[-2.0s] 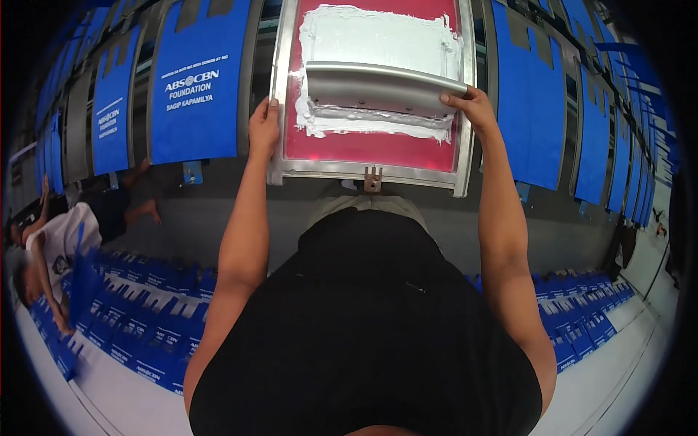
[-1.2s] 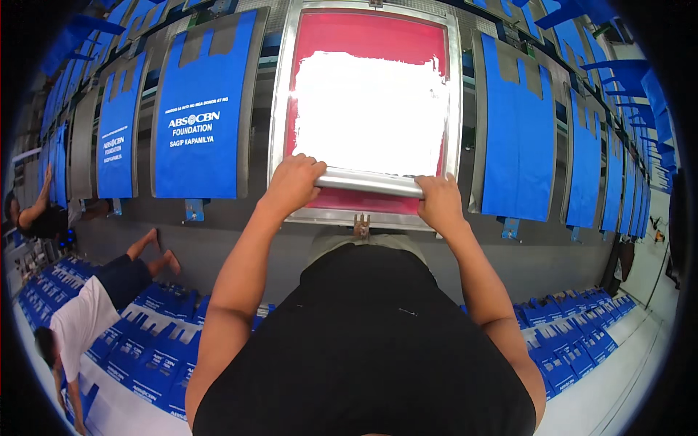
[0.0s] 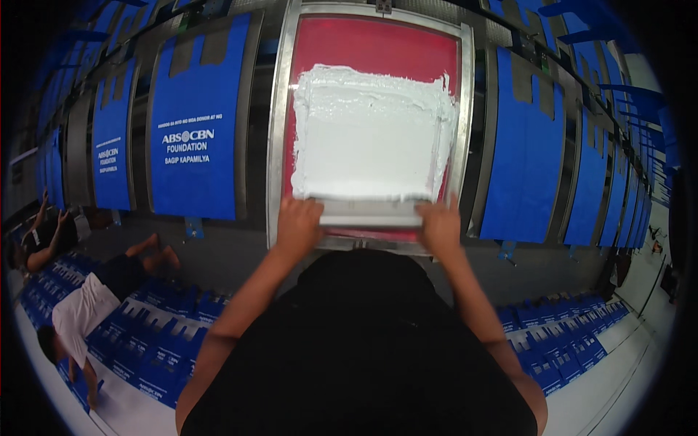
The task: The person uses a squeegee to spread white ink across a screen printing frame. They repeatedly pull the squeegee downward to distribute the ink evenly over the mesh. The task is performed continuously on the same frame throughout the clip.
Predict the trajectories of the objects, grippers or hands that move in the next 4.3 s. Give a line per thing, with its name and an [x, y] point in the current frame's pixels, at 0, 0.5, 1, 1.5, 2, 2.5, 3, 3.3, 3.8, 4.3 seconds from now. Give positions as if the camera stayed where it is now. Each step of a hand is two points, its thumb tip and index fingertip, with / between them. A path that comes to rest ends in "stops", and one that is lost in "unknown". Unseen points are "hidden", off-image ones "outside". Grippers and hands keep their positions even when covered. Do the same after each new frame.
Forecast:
metal squeegee: [369, 213] [370, 200] [377, 122] [380, 100] [376, 121] [370, 74] [361, 94] [370, 226] [374, 171] [379, 166]
left hand: [316, 224]/[321, 208] [308, 210]/[315, 192] [328, 128]/[320, 112] [330, 106]/[325, 93] [325, 126]/[325, 112] [343, 241]/[330, 243] [368, 258]/[365, 272] [370, 251]/[369, 265] [362, 249]/[346, 256] [273, 186]/[271, 174]
right hand: [428, 225]/[419, 207] [434, 214]/[423, 197] [440, 146]/[430, 131] [439, 122]/[427, 104] [433, 141]/[425, 127] [440, 86]/[430, 68] [421, 112]/[403, 90] [402, 238]/[391, 224] [436, 185]/[439, 172] [443, 175]/[444, 163]

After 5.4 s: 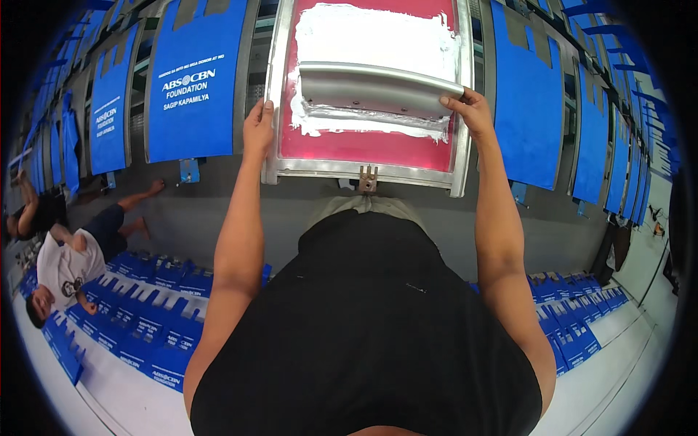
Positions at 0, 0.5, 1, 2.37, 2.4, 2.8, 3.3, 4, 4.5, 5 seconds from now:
metal squeegee: [378, 92] [374, 123] [372, 45] [377, 108] [378, 89] [376, 137] [378, 92] [373, 6] [368, 9] [379, 146]
left hand: [270, 102]/[266, 99] [314, 122]/[298, 92] [317, 54]/[322, 36] [321, 109]/[327, 95] [323, 94]/[327, 79] [314, 143]/[323, 127] [324, 97]/[320, 82] outside [371, 191]/[370, 203] [376, 188]/[371, 202]
right hand: [442, 101]/[444, 89] [448, 142]/[443, 123] [430, 62]/[422, 49] [436, 117]/[427, 103] [436, 104]/[428, 90] [440, 152]/[426, 134] [447, 110]/[433, 96] [453, 22]/[435, 10] [418, 18]/[402, 5] [414, 161]/[403, 143]

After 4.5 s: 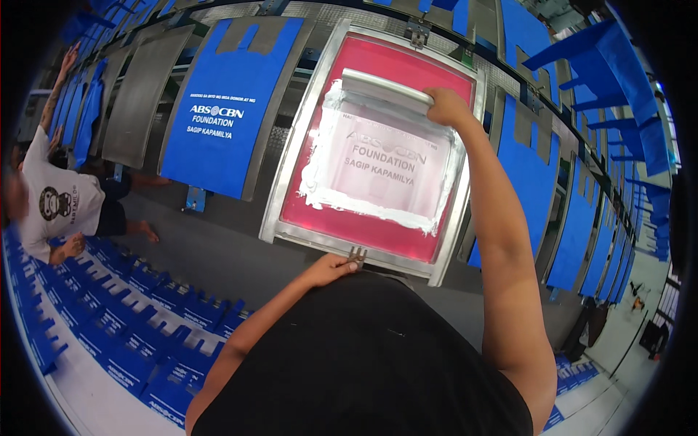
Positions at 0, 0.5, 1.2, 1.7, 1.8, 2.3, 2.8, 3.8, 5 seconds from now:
metal squeegee: [393, 93] [372, 228] [375, 176] [490, 222] [505, 231] [507, 222] [506, 223] [517, 194] [508, 235]
screen printing frame with red mesh: [382, 145] [388, 147] [375, 149] [487, 190] [504, 199] [503, 203] [503, 209] [512, 201] [512, 201]
left hand: [357, 264]/[354, 275] [362, 263]/[355, 274] [277, 172]/[270, 166] [411, 209]/[397, 196] [441, 217]/[429, 205] [448, 215]/[435, 204] [448, 214]/[434, 204] [487, 196]/[496, 182] [481, 230]/[481, 219]
right hand: [434, 111]/[424, 93] [400, 247]/[394, 229] [429, 192]/[430, 188] [529, 243]/[529, 234] [540, 248]/[540, 240] [541, 237]/[539, 227] [538, 240]/[537, 231] [538, 213]/[538, 203] [536, 250]/[530, 237]

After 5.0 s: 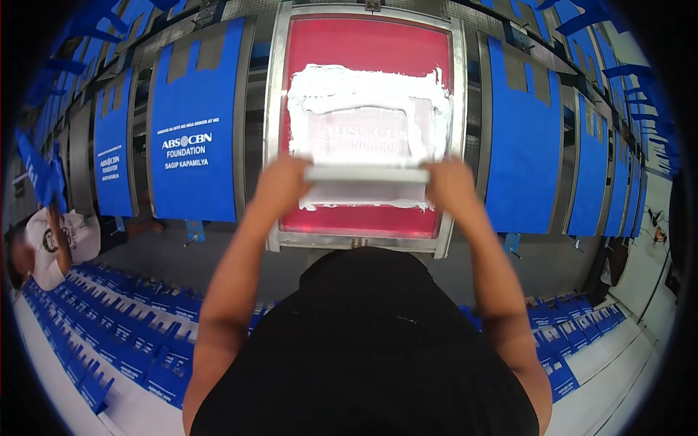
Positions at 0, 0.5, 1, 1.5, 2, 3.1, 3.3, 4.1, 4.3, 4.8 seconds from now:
metal squeegee: [365, 178] [366, 111] [374, 103] [369, 168] [364, 58] [365, 207] [368, 190] [390, 169] [395, 171] [389, 158]
screen printing frame with red mesh: [366, 128] [366, 128] [366, 128] [366, 128] [366, 128] [364, 121] [359, 127] [383, 130] [386, 130] [381, 142]
left hand: [311, 183]/[308, 169] [319, 124]/[310, 108] [326, 107]/[321, 96] [313, 175]/[315, 160] [308, 118]/[288, 108] [365, 248]/[356, 261] [363, 250]/[351, 262] [284, 183]/[281, 173] [292, 180]/[290, 170] [290, 172]/[287, 164]
right hand: [436, 189]/[422, 171] [433, 132]/[420, 117] [435, 118]/[423, 103] [430, 183]/[419, 164] [442, 77]/[427, 59] [411, 220]/[403, 199] [437, 205]/[438, 185] [450, 178]/[451, 165] [452, 184]/[453, 170] [448, 168]/[450, 155]

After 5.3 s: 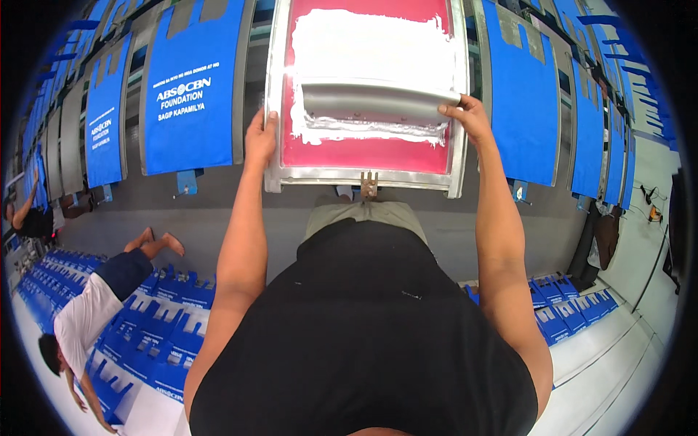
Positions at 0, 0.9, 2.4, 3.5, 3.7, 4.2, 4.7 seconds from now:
metal squeegee: [378, 105] [369, 97] [374, 37] [374, 48] [370, 23] [362, 19] [375, 134]
screen printing frame with red mesh: [371, 83] [371, 63] [371, 63] [371, 63] [371, 63] [363, 75] [370, 70]
left hand: [274, 112]/[269, 106] [316, 112]/[320, 90] [332, 40]/[321, 30] [327, 55]/[322, 41] [325, 20]/[312, 3] [371, 197]/[367, 210] [378, 194]/[375, 210]
right hand: [442, 110]/[441, 99] [428, 112]/[419, 99] [434, 51]/[422, 41] [433, 64]/[420, 53] [438, 34]/[422, 24] [416, 24]/[400, 13] [417, 148]/[405, 133]

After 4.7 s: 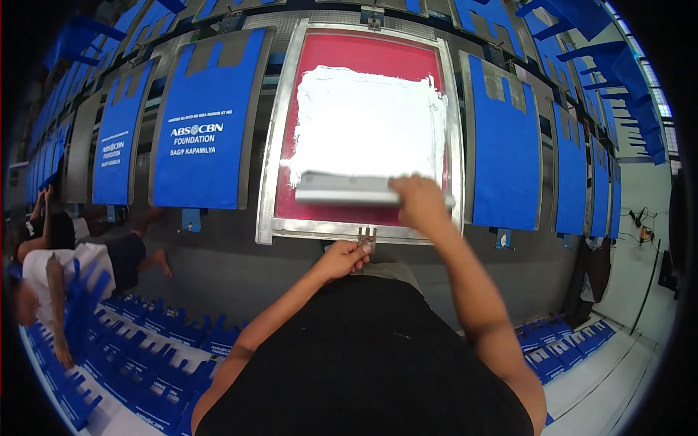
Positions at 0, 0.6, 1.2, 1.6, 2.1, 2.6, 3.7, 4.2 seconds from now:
metal squeegee: [369, 191] [375, 168] [499, 192] [510, 199] [508, 196] [498, 189] [509, 206] [503, 229]
screen printing frame with red mesh: [368, 130] [368, 134] [473, 153] [497, 167] [504, 175] [493, 178] [495, 166] [495, 166]
left hand: [369, 246]/[366, 261] [309, 195]/[299, 203] [400, 192]/[385, 176] [439, 192]/[420, 176] [448, 201]/[435, 191] [440, 192]/[426, 185] [477, 207]/[483, 192] [473, 235]/[480, 223]
right hand: [406, 203]/[396, 190] [432, 185]/[432, 173] [548, 218]/[547, 204] [551, 230]/[550, 218] [544, 206]/[541, 196] [534, 199]/[531, 190] [535, 213]/[532, 203] [530, 236]/[526, 223]

